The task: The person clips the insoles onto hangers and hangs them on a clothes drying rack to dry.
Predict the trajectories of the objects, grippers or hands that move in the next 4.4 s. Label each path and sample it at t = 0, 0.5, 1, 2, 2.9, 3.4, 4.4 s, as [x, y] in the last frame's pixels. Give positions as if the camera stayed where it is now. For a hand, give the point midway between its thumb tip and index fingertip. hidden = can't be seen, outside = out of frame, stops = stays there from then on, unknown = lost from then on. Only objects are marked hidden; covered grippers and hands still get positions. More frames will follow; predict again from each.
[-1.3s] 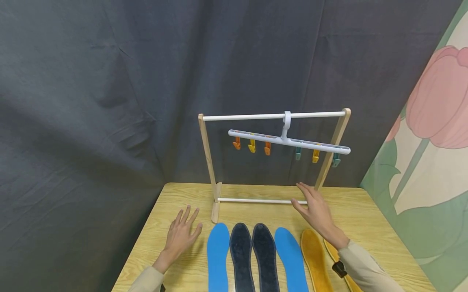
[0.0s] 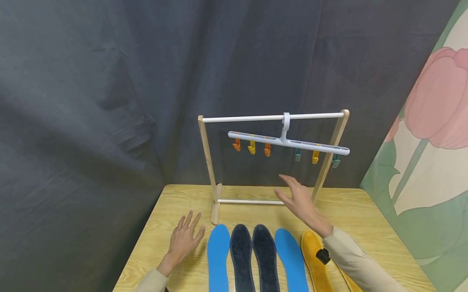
left hand: [207, 221] [207, 223] [208, 225] [209, 228] [211, 231] [213, 234] [215, 239]
right hand: [283, 183] [277, 181] [275, 176] [260, 167] [250, 159] [246, 155] [239, 153]

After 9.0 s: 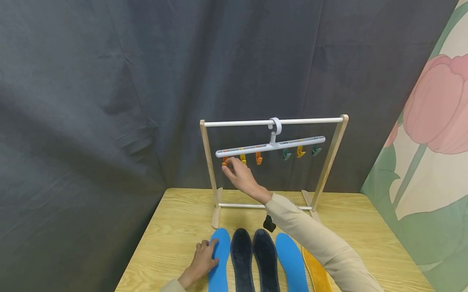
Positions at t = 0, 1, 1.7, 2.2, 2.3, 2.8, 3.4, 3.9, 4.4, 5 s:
blue insole: [219, 265] [218, 263] [217, 262] [217, 261] [217, 260] [215, 258] [214, 253] [214, 251] [215, 250] [215, 244]
left hand: [224, 249] [221, 244] [216, 241] [217, 240] [218, 239] [216, 235] [215, 230] [215, 229] [215, 226] [214, 221]

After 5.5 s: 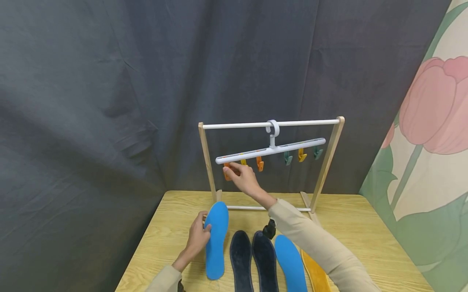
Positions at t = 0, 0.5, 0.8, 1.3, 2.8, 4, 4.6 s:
blue insole: [216, 240] [220, 235] [220, 232] [221, 229] [227, 223] [228, 221] [229, 220]
left hand: [215, 219] [218, 215] [217, 213] [217, 209] [222, 205] [223, 203] [225, 201]

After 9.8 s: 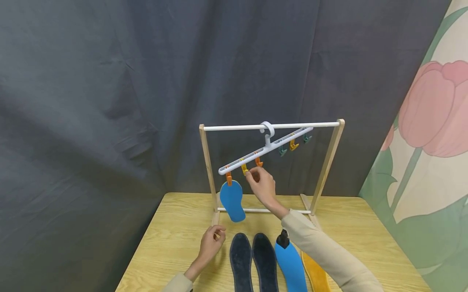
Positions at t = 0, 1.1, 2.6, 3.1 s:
left hand: [231, 231] [232, 239] [235, 252] [235, 254]

